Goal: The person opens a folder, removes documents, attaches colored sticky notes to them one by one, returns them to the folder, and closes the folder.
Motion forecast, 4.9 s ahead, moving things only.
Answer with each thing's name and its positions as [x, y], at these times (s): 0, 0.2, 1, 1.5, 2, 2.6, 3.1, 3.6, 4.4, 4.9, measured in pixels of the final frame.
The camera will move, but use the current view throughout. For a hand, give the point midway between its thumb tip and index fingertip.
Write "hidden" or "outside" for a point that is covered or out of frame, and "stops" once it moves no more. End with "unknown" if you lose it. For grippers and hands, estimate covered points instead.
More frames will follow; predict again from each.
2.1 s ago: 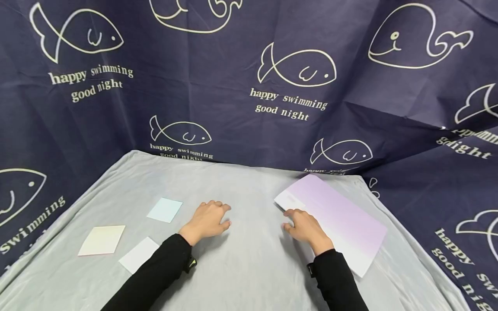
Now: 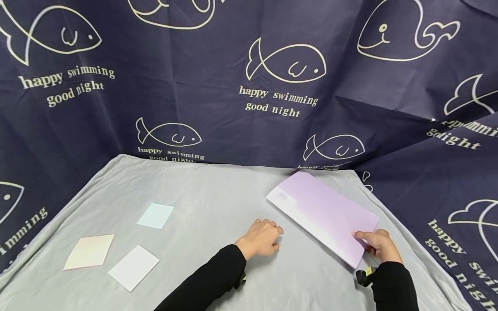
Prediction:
purple folder: [324, 214] [324, 215] [327, 214] [325, 208] [315, 205] [283, 208] [271, 217] [264, 223] [255, 229] [255, 229]
left hand: [278, 242] [277, 242] [275, 241] [269, 234] [239, 225] [213, 221] [209, 223] [208, 226] stops
right hand: [362, 241] [363, 240] [366, 235] [367, 227] [352, 225] [312, 235] [298, 246] [274, 259] [263, 295] [274, 296]

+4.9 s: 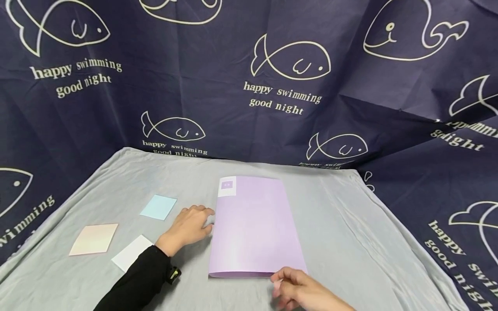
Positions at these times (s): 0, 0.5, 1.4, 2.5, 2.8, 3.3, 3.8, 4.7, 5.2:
purple folder: [254, 224] [254, 224] [257, 223] [264, 217] [264, 217] [268, 216] [270, 216] [272, 210] [261, 207]
left hand: [210, 221] [230, 236] [230, 268] [236, 255] [237, 254] [242, 254] [245, 252] [238, 246] [236, 244]
right hand: [272, 289] [304, 245] [300, 254] [305, 251] [306, 251] [310, 250] [313, 251] [316, 251] [320, 248]

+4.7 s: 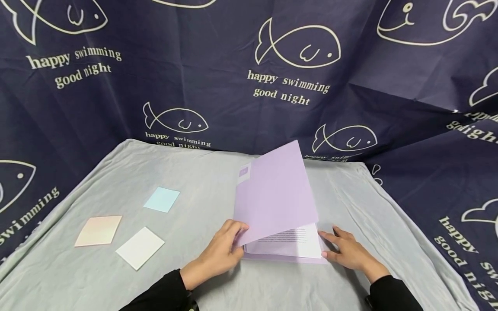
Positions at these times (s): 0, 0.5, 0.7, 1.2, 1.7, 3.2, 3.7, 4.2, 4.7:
purple folder: [275, 206] [264, 202] [259, 202] [260, 202] [253, 209] [247, 209] [252, 210] stops
left hand: [241, 242] [239, 239] [241, 239] [242, 231] [243, 214] [179, 210] [180, 232] [191, 241] [194, 243]
right hand: [321, 247] [325, 244] [321, 238] [306, 253] [307, 253] [310, 249] [317, 248] [317, 247] [304, 236]

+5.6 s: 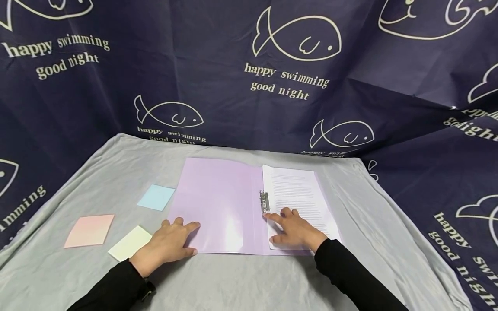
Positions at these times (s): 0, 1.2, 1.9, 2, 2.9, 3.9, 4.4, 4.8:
right hand: [265, 230] [267, 231] [266, 230] [266, 229] [281, 210] [330, 222] stops

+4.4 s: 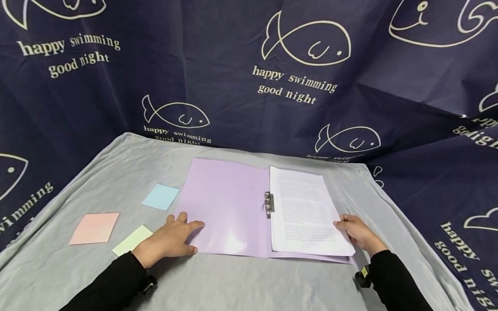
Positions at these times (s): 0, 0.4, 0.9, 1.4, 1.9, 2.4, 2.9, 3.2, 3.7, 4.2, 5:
purple folder: [260, 209] [260, 209] [260, 209] [260, 209] [268, 212] [270, 229] [277, 205] stops
stack of printed documents: [306, 211] [309, 208] [316, 204] [324, 188] [325, 159] [286, 159] [239, 186] [233, 205] [232, 219] [231, 223] [234, 223]
left hand: [195, 241] [193, 240] [193, 241] [195, 242] [199, 242] [204, 241] [200, 239] [187, 242] [179, 243] stops
right hand: [335, 226] [335, 224] [343, 223] [352, 210] [357, 184] [324, 187] [272, 205] [265, 220] [261, 231] [263, 233] [265, 235]

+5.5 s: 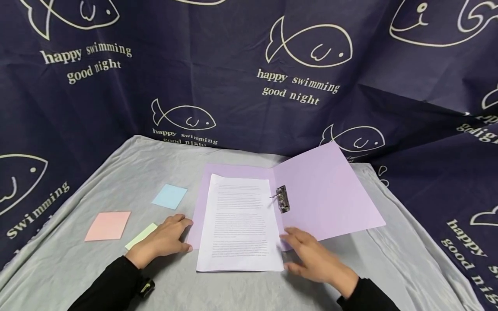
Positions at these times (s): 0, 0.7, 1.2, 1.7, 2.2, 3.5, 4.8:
pale green sticky note pad: [141, 235] [141, 235] [141, 235] [163, 233] [168, 232] [257, 234] [260, 230]
left hand: [187, 239] [187, 238] [150, 239] [146, 255] [151, 249] [240, 235] [243, 223]
right hand: [282, 254] [291, 288] [292, 288] [292, 288] [290, 288] [254, 229] [253, 232]

